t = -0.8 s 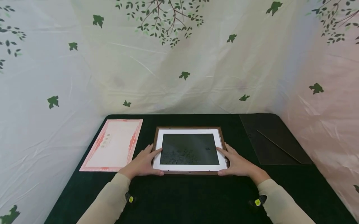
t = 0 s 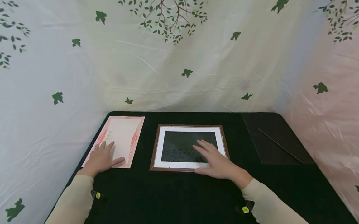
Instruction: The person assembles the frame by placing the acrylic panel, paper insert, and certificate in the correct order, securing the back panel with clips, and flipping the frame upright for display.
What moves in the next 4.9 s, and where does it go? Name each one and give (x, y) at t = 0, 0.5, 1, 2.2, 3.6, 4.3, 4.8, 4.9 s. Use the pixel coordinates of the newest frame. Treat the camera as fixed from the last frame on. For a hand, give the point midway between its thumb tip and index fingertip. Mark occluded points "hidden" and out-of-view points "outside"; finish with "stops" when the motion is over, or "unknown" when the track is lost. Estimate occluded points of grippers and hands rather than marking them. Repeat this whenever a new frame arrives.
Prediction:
pink-bordered certificate with white back: (117, 141) (117, 141) (118, 138) (122, 140) (149, 141) (170, 144) (179, 141) (179, 141)
left hand: (120, 151) (121, 156) (125, 158) (135, 157) (154, 153) (166, 139) (156, 138) (155, 137)
right hand: (195, 158) (149, 164) (138, 161) (141, 153) (175, 138) (199, 135) (205, 135) (206, 135)

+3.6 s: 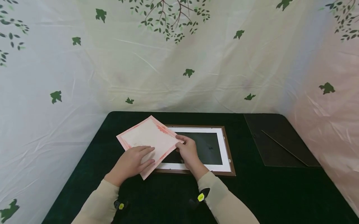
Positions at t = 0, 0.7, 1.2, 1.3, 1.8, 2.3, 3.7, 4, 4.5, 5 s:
pink-bordered certificate with white back: (150, 143) (171, 146) (180, 143) (181, 143) (185, 143) (191, 138) (198, 124) (199, 125) (198, 128) (197, 129)
left hand: (155, 156) (167, 141) (156, 139) (155, 139) (156, 138) (156, 135) (164, 134) (163, 133) stops
right hand: (176, 140) (201, 136) (208, 137) (208, 137) (213, 134) (222, 129) (238, 119) (235, 120) (235, 125) (234, 125)

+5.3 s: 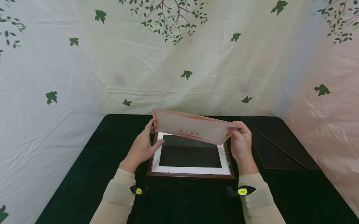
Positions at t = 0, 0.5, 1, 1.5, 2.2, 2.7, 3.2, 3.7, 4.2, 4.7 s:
pink-bordered certificate with white back: (193, 126) (195, 131) (196, 129) (193, 129) (192, 127) (191, 124) (188, 120) (187, 119) (197, 132) (196, 133)
left hand: (160, 130) (159, 130) (157, 129) (158, 129) (160, 130) (156, 130) (152, 128) (153, 127) (158, 131) (163, 138)
right hand: (229, 125) (230, 128) (230, 128) (227, 129) (227, 123) (228, 120) (230, 119) (222, 123) (221, 125) (224, 127)

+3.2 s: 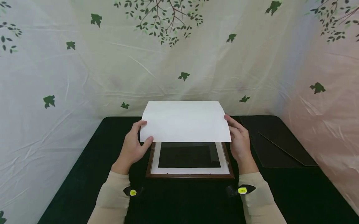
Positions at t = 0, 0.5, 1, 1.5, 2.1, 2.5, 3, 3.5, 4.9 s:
pink-bordered certificate with white back: (185, 121) (185, 120) (195, 133) (194, 134) (193, 132) (190, 138) (188, 143) (190, 144) (189, 151)
left hand: (150, 130) (151, 129) (156, 133) (161, 139) (162, 138) (159, 140) (158, 140) (158, 139) (163, 150)
right hand: (227, 119) (219, 124) (219, 125) (222, 128) (225, 128) (220, 135) (217, 140) (218, 142) (220, 147)

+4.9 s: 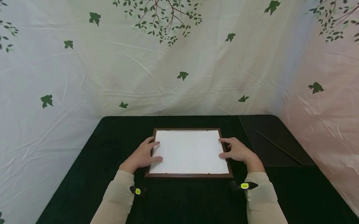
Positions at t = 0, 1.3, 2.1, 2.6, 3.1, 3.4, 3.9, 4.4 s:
pink-bordered certificate with white back: (188, 151) (182, 149) (182, 149) stops
black back panel with stand: (273, 139) (273, 139) (273, 139) (273, 139) (273, 139) (273, 139) (271, 140) (265, 142)
left hand: (161, 150) (156, 148) (155, 148) (181, 146) (244, 162) (256, 162) (251, 161) (250, 162)
right hand: (219, 147) (212, 148) (210, 149) (229, 140) (266, 137) (267, 137) (266, 138) (261, 138)

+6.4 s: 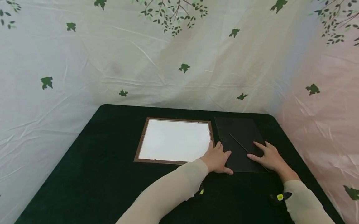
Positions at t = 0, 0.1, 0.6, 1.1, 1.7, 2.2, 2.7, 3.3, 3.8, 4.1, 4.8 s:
black back panel with stand: (243, 144) (243, 144) (242, 141) (233, 124) (211, 112) (200, 109) (201, 109) (201, 108) (202, 107) (204, 110) (209, 111)
right hand: (252, 148) (252, 148) (252, 145) (244, 133) (220, 124) (207, 123) (206, 123) (207, 123) (210, 121) (214, 119) (219, 117)

